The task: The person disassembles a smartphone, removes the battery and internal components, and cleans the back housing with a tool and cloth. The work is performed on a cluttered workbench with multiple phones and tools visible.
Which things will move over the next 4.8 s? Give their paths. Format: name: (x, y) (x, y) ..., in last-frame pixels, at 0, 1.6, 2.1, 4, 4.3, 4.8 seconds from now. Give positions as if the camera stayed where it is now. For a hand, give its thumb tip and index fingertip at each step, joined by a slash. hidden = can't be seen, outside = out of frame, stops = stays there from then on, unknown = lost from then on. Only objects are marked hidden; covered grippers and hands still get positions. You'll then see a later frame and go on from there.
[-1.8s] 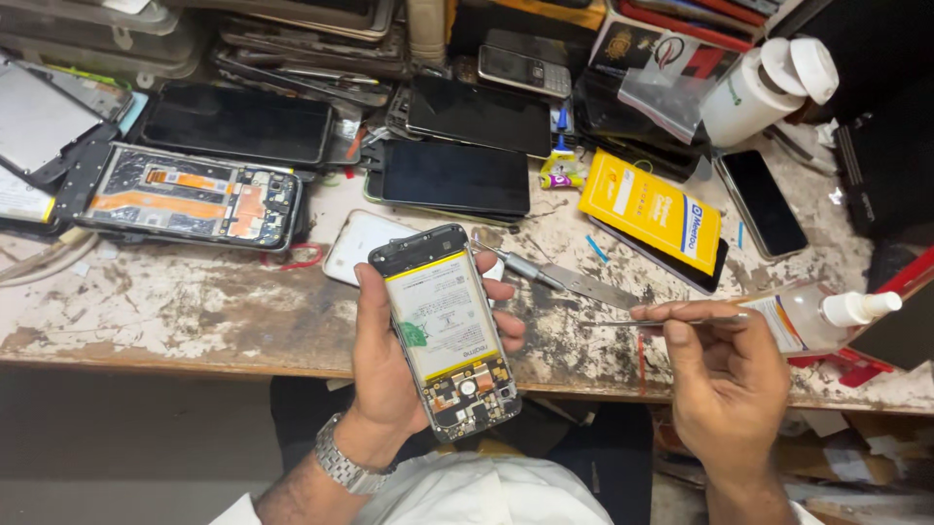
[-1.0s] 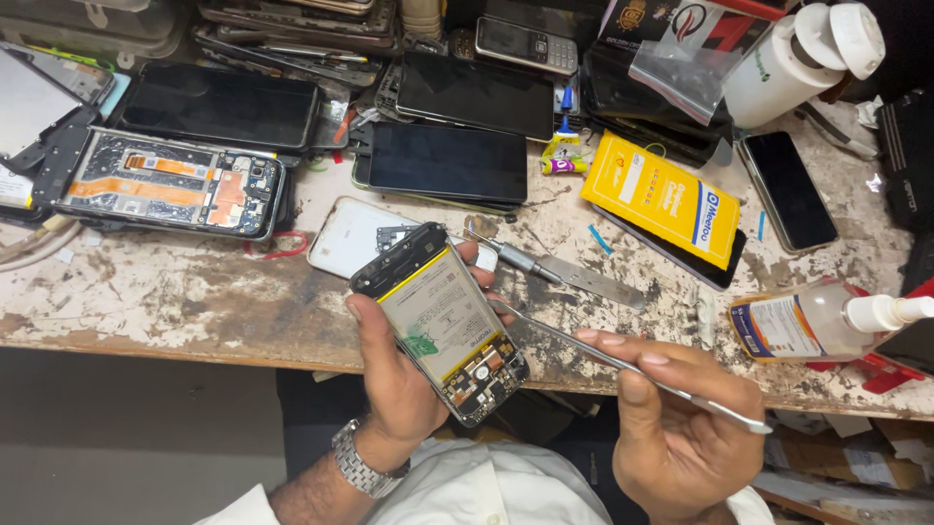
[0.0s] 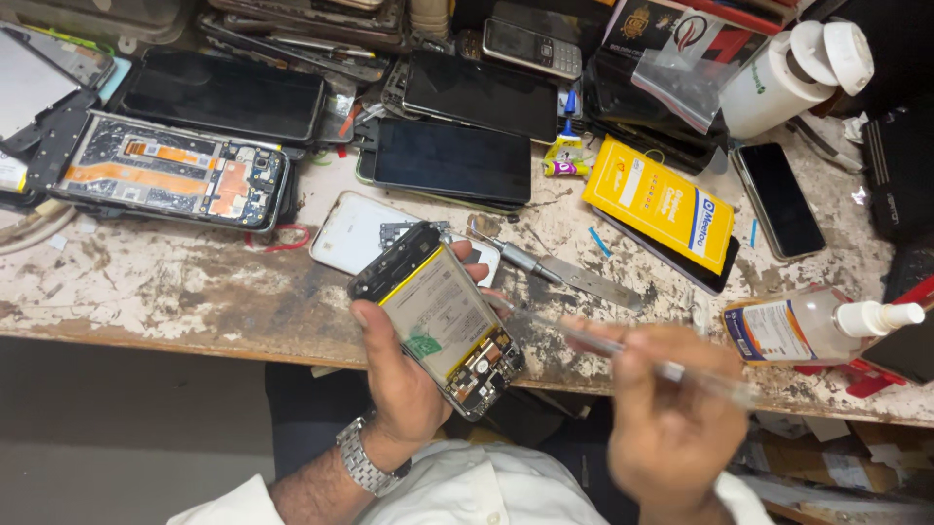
smartphone midframe with circuit board: (439, 321) (426, 271) (433, 329) hidden (437, 340) (434, 342)
silver battery with yellow edges and green sticker: (436, 309) (429, 274) (429, 314) hidden (431, 320) (428, 323)
silver metal pry tool: (628, 353) (564, 305) (583, 326) (542, 280) (553, 284) (568, 297)
left hand: (351, 308)/(448, 248) (356, 225)/(440, 204) (334, 285)/(458, 244) unknown
right hand: (619, 356)/(637, 344) (608, 295)/(606, 291) (614, 336)/(607, 330) (576, 245)/(574, 238) (589, 279)/(578, 284) (588, 294)/(577, 296)

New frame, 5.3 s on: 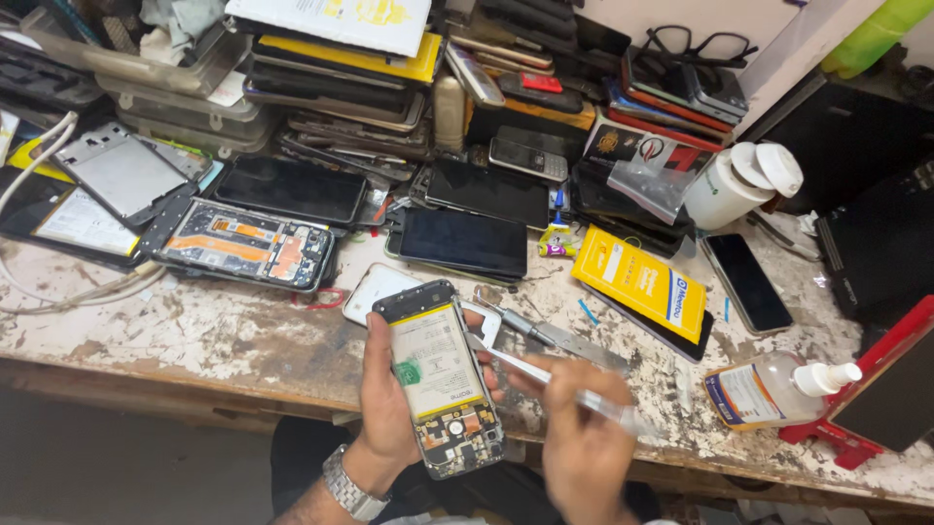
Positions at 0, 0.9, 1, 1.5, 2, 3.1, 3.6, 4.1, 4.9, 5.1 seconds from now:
smartphone midframe with circuit board: (439, 379) (441, 340) (446, 328) (440, 326) (446, 349) (359, 348) (393, 402) (411, 418) stops
silver battery with yellow edges and green sticker: (435, 362) (442, 338) (449, 329) (438, 316) (448, 333) (546, 309) (489, 336) (486, 354) stops
silver metal pry tool: (562, 386) (530, 334) (550, 328) (600, 300) (567, 318) hidden hidden hidden hidden hidden
left hand: (368, 315)/(473, 321) (395, 299)/(478, 309) (398, 294)/(480, 298) (380, 278)/(464, 283) (383, 292)/(480, 293) (277, 319)/(380, 284) (339, 368)/(456, 337) (393, 390)/(458, 342) (378, 383)/(447, 336) (375, 382)/(440, 333)
right hand: (558, 376)/(555, 374) (557, 325)/(545, 322) (582, 318)/(566, 318) (602, 319)/(610, 297) (560, 331)/(565, 307) (557, 315)/(624, 288) (518, 323)/(522, 313) (508, 332)/(516, 332) (552, 306)/(559, 303) (544, 324)/(541, 305)

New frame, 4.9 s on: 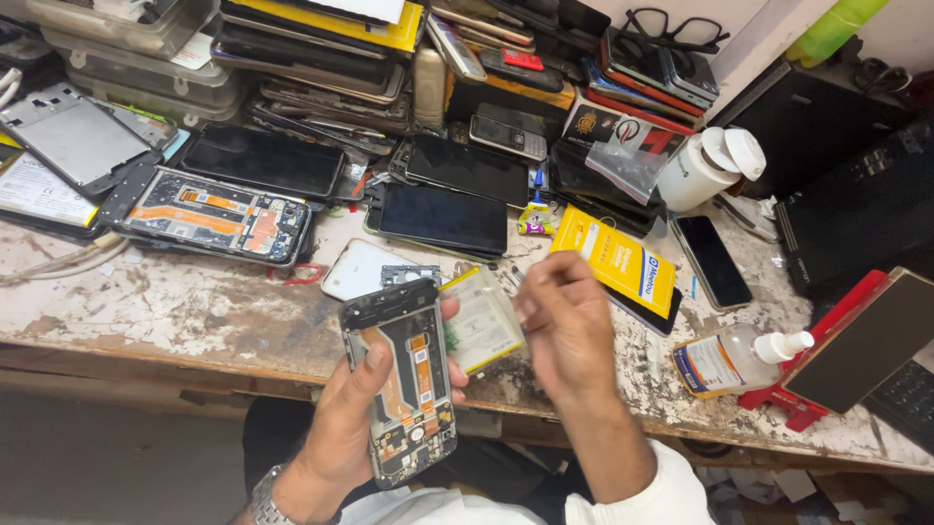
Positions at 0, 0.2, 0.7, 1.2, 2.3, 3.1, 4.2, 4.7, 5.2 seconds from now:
smartphone midframe with circuit board: (398, 382) (396, 380) (383, 380) (361, 384) (467, 417) (473, 372) (440, 309) (480, 274) (517, 248)
silver battery with yellow edges and green sticker: (480, 319) (480, 319) (455, 314) (463, 209) (469, 201) stops
phone display panel with orange flex cable: hidden hidden hidden hidden hidden hidden hidden (413, 303) (361, 294)
left hand: (372, 343)/(435, 302) (368, 342)/(428, 299) (327, 338)/(419, 307) (268, 329)/(392, 299) (399, 346)/(520, 374) (435, 325)/(503, 332) (387, 275)/(467, 257) (354, 263)/(429, 242) (279, 278)/(355, 223)
right hand: (537, 274)/(543, 272) (529, 292)/(525, 274) (484, 316)/(482, 294) (484, 207)/(495, 191) (513, 338)/(500, 303) (478, 352)/(490, 341) (458, 410)/(474, 354) (538, 350)/(523, 315) (548, 331)/(544, 290)

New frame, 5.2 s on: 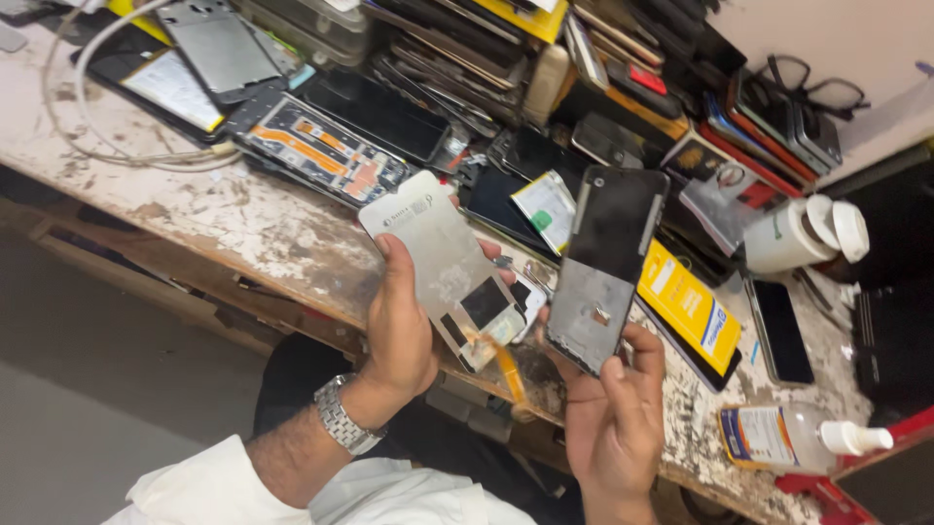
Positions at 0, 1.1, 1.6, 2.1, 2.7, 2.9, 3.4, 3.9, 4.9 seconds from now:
smartphone midframe with circuit board: (606, 268) (587, 244) (494, 256) (605, 208) (474, 295) (401, 314) (340, 265) (306, 234) (322, 214)
phone display panel with orange flex cable: (444, 271) (218, 288) (121, 400) (86, 368) hidden hidden hidden hidden hidden
left hand: (379, 234)/(453, 200) (259, 299)/(280, 264) (32, 368)/(134, 353) outside/(64, 343) (166, 325)/(229, 314) (237, 283)/(383, 238) (227, 193)/(366, 167) (218, 177)/(333, 157) (244, 191)/(356, 171)
right hand: (618, 360)/(621, 318) (600, 322)/(606, 286) (514, 337)/(528, 312) (603, 270)/(616, 242) (553, 378)/(527, 334) (505, 365)/(450, 324) (552, 315)/(544, 287) outside outside

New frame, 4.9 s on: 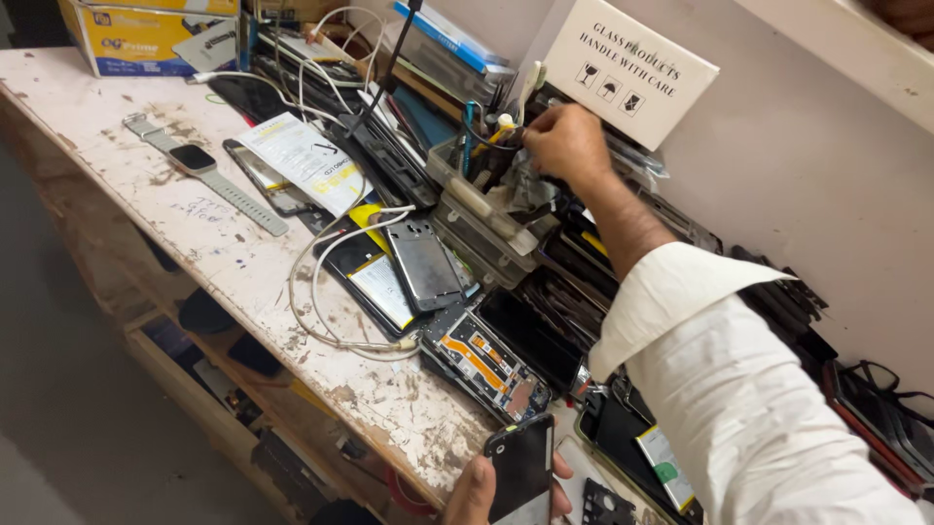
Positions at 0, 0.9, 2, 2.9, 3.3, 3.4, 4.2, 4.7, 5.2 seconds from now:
smartphone midframe with circuit board: (521, 481) (524, 467) (505, 493) outside outside outside outside outside outside
black tweezers: hidden hidden (767, 93) outside outside outside outside outside outside
left hand: (470, 452)/(541, 430) (475, 456)/(544, 430) (452, 478)/(528, 444) outside outside outside outside outside outside
right hand: (524, 125)/(531, 127) (517, 34)/(523, 27) (881, 53)/(919, 30) outside outside outside outside outside outside

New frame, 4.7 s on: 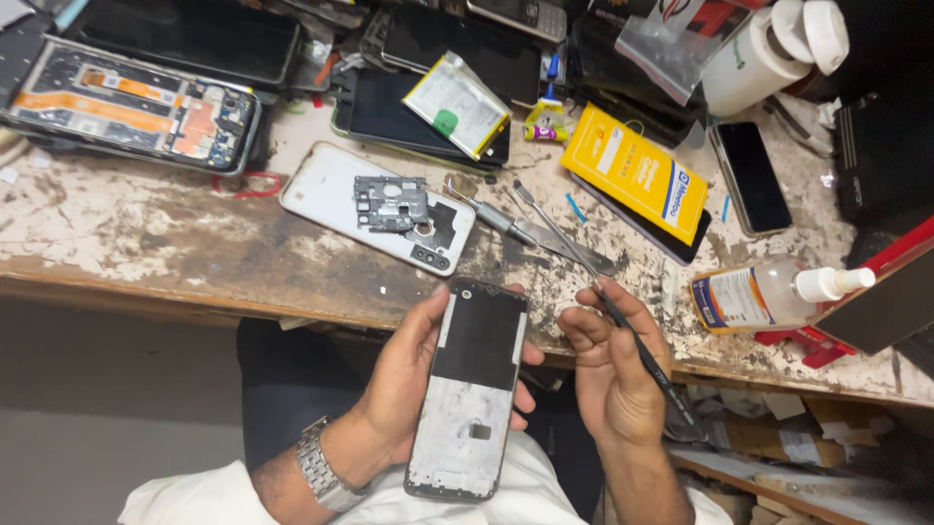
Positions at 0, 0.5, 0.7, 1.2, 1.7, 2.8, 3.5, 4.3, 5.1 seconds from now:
smartphone midframe with circuit board: (467, 391) (481, 412) (480, 411) (479, 407) (480, 407) (482, 401) (480, 402) (485, 381) (491, 322)
black tweezers: (642, 350) (584, 372) (580, 370) (578, 361) (570, 354) (579, 349) (575, 351) (602, 335) (617, 295)
left hand: (437, 289)/(522, 308) (463, 326)/(531, 362) (463, 325)/(529, 363) (463, 324)/(527, 363) (462, 324)/(526, 373) (464, 318)/(528, 353) (459, 317)/(526, 346) (477, 293)/(543, 335) (501, 235)/(558, 275)
right hand: (617, 335)/(606, 286) (536, 348)/(546, 335) (530, 344)/(537, 332) (525, 333)/(531, 322) (517, 325)/(525, 317) (520, 322)/(528, 311) (511, 320)/(519, 313) (532, 298)/(543, 294) (553, 258)/(565, 256)

